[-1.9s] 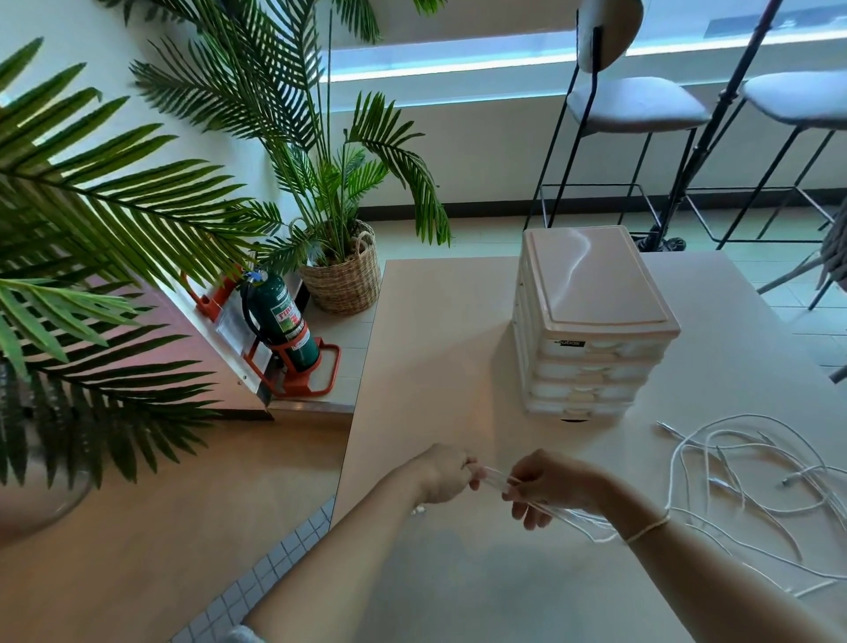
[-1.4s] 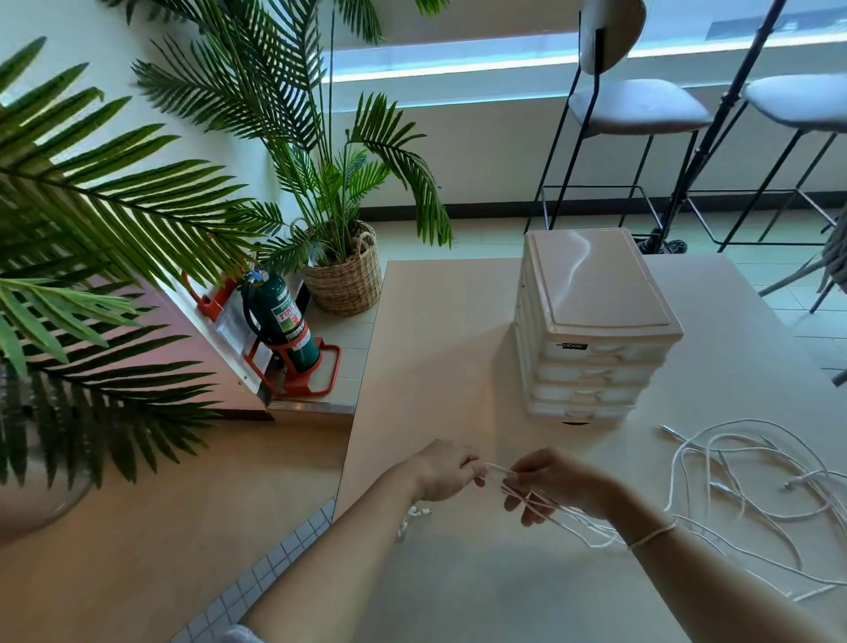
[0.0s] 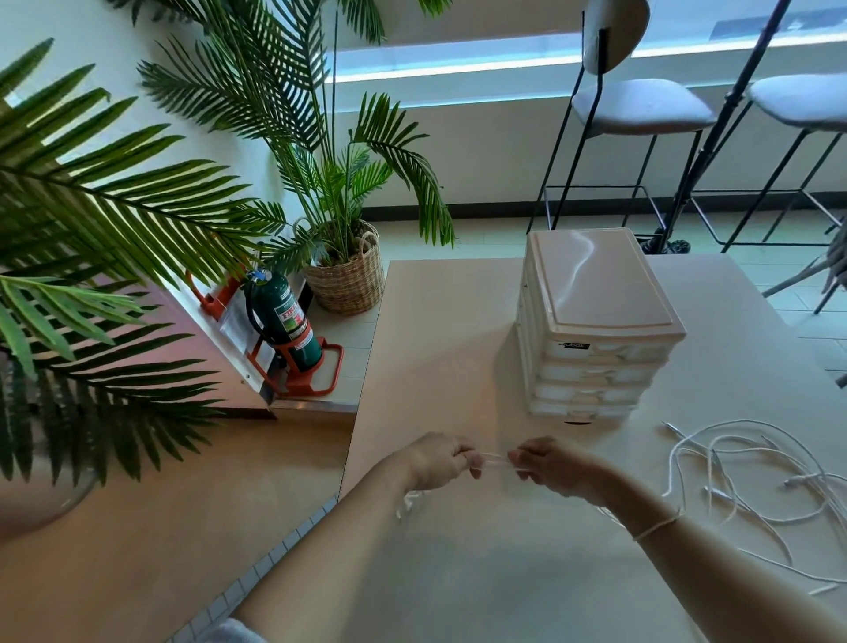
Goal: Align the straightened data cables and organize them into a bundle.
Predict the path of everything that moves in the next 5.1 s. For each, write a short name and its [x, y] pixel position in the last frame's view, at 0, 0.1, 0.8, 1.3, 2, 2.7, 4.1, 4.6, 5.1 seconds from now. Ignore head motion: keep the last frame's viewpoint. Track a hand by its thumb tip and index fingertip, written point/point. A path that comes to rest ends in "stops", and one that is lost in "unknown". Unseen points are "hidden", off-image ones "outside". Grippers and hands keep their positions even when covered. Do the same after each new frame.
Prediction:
bunch of white data cables: [498, 461] [495, 464] [471, 493] [487, 504] [483, 503] [472, 507] [500, 503] [499, 492] [486, 502]
left hand: [483, 452]/[478, 469] [476, 460]/[472, 478] [380, 498]/[381, 486] [472, 488]/[471, 502] [460, 487]/[463, 498] [405, 500]/[417, 506] [480, 486]/[471, 505] [464, 492]/[462, 509] [461, 485]/[462, 497]
right hand: [506, 453]/[521, 479] [508, 447]/[521, 475] [490, 483]/[490, 494] [488, 498]/[498, 524] [494, 504]/[494, 529] [489, 497]/[491, 518] [517, 504]/[514, 519] [510, 473]/[516, 496] [500, 498]/[502, 523]

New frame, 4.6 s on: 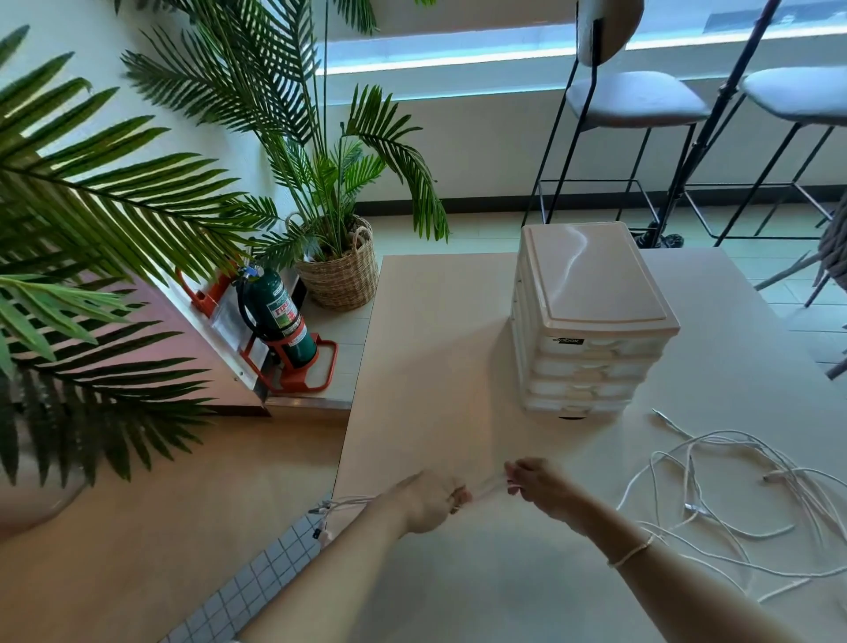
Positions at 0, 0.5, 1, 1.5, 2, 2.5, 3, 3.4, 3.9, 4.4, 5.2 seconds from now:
bunch of white data cables: [492, 487] [480, 497] [479, 493] [474, 491] [478, 484] [455, 494] [450, 498] [449, 497] [458, 502] [447, 498] [456, 495]
left hand: [458, 487]/[456, 504] [454, 480]/[456, 492] [466, 485]/[458, 506] [459, 476]/[455, 492] [470, 483]/[460, 502] [389, 484]/[393, 493] [328, 493]/[347, 495] [337, 473]/[356, 450] [409, 518]/[424, 523] [323, 476]/[339, 478] [371, 468]/[386, 464]
right hand: [504, 468]/[510, 491] [494, 493]/[496, 518] [485, 480]/[490, 502] [479, 483]/[483, 510] [479, 466]/[485, 488] [475, 479]/[480, 505] [474, 487]/[478, 512] [471, 486]/[473, 510] [472, 486]/[474, 512] [473, 485]/[477, 510] [480, 483]/[482, 506]

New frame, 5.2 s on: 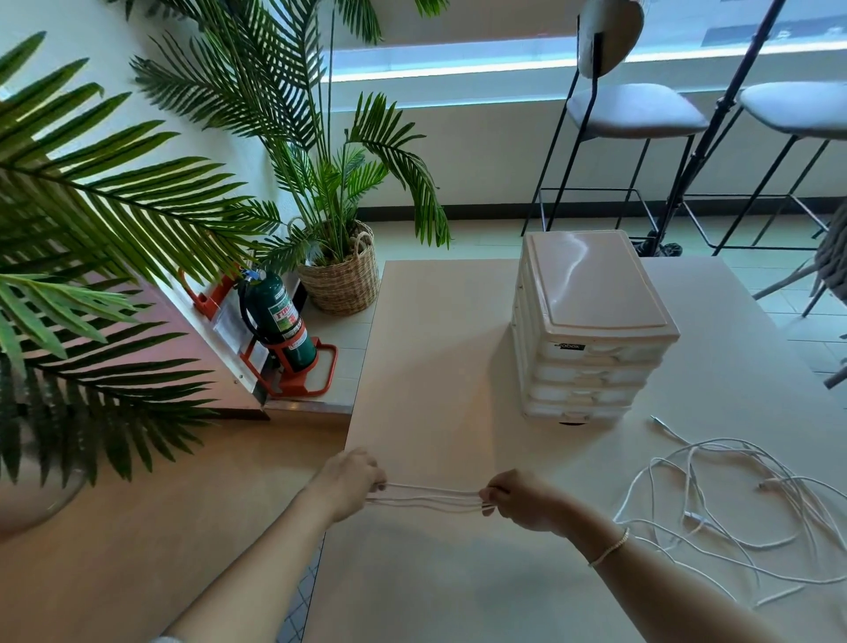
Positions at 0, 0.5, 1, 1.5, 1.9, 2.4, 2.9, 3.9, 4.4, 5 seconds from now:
bunch of white data cables: [458, 499] [455, 499] [462, 501] [457, 501] [447, 504] [446, 508] [442, 510] [456, 511] [450, 510] [448, 508]
left hand: [373, 471]/[387, 468] [353, 492]/[373, 466] [432, 494]/[434, 491] [429, 480]/[433, 482] [343, 483]/[360, 487] [320, 468]/[334, 468] [328, 463]/[326, 465] [415, 512]/[408, 507] [366, 516]/[369, 520] [369, 478]/[381, 455]
right hand: [481, 487]/[484, 510] [480, 487]/[482, 510] [479, 488]/[482, 512] [469, 490]/[473, 513] [473, 498]/[476, 520] [476, 505]/[479, 528] [473, 506]/[476, 530] [482, 507]/[487, 530] [476, 505]/[481, 528] [474, 502]/[477, 523]

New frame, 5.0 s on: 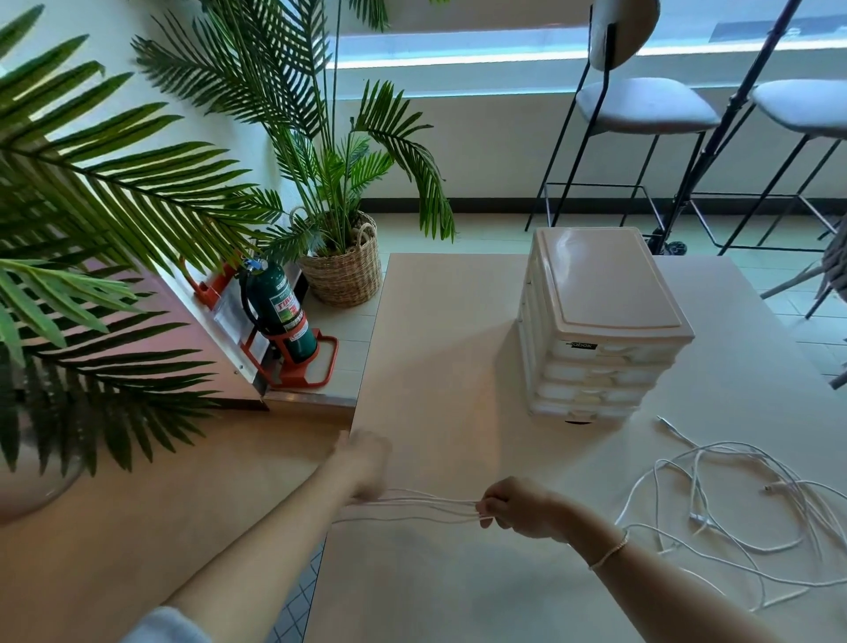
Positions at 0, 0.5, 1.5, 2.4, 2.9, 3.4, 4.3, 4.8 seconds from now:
bunch of white data cables: [453, 506] [490, 504] [487, 510] [479, 499] [487, 496] [487, 498] [481, 502] [471, 503]
left hand: [372, 474]/[384, 451] [487, 475]/[483, 503] [483, 470]/[464, 493] [466, 495]/[467, 506] [471, 498]/[469, 508] [476, 499]/[473, 513] [469, 499]/[474, 515] [375, 497]/[380, 514]
right hand: [479, 501]/[482, 523] [498, 501]/[494, 518] [492, 504]/[498, 528] [493, 489]/[495, 507] [499, 484]/[502, 504] [501, 483]/[501, 506] [495, 496]/[502, 517] [507, 502]/[513, 524]

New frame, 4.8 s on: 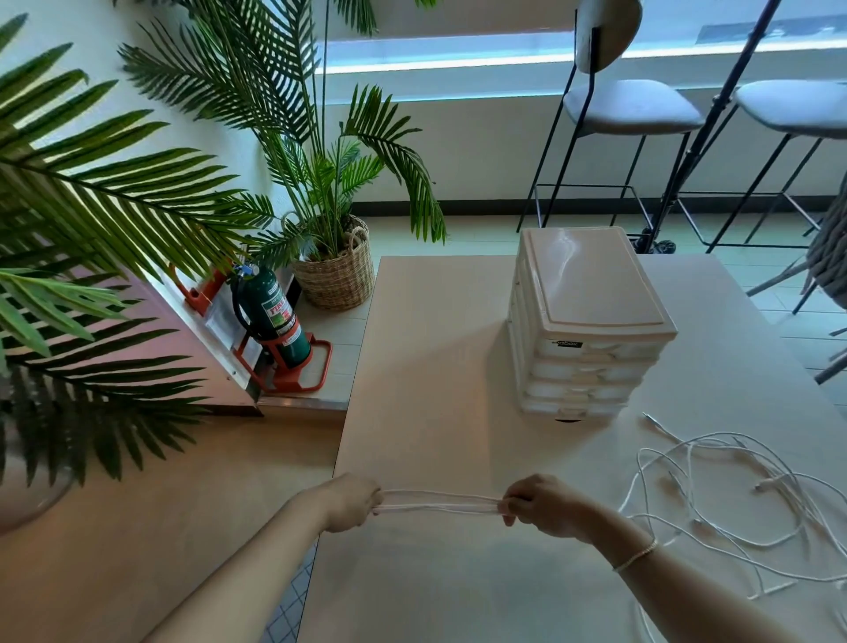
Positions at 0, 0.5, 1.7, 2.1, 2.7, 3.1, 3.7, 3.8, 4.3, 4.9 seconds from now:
bunch of white data cables: [463, 502] [455, 505] [493, 500] [546, 483] [547, 498] [524, 507] [525, 516] [525, 514] [488, 480] [485, 485]
left hand: [368, 498]/[374, 516] [324, 487]/[334, 498] [481, 482]/[473, 513] [457, 456]/[453, 469] [475, 458]/[466, 477] [482, 467]/[468, 493] [472, 461]/[474, 466] [471, 463]/[471, 473] [477, 460]/[468, 479] [473, 476]/[470, 488]
right hand: [499, 501]/[505, 522] [489, 507]/[495, 528] [505, 501]/[502, 510] [632, 489]/[634, 502] [517, 474]/[519, 464] [480, 491]/[483, 502] [483, 492]/[486, 516] [484, 490]/[490, 514] [486, 476]/[491, 495] [490, 484]/[493, 505]

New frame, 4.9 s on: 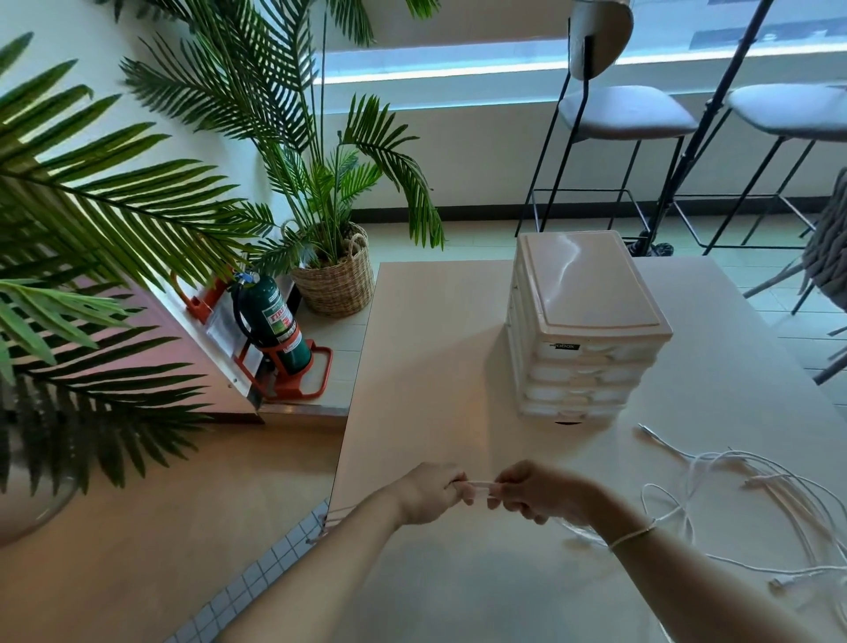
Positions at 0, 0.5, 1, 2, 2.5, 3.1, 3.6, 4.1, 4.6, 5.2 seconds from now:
bunch of white data cables: [484, 488] [485, 487] [483, 489] [488, 496] [493, 498] [491, 492] [490, 490] [531, 472] [596, 439] [606, 412]
left hand: [472, 479]/[470, 491] [473, 481]/[470, 497] [471, 480]/[474, 497] [490, 492]/[484, 513] [479, 482]/[474, 498] [474, 480]/[473, 500] [473, 484]/[470, 504] [467, 473]/[467, 488] [473, 474]/[469, 493] [467, 460]/[462, 475]
right hand: [489, 487]/[492, 507] [487, 484]/[499, 506] [488, 484]/[499, 506] [483, 492]/[489, 513] [504, 495]/[507, 513] [501, 497]/[501, 508] [498, 492]/[500, 502] [572, 476]/[568, 479] [680, 429]/[678, 417] [658, 414]/[676, 370]

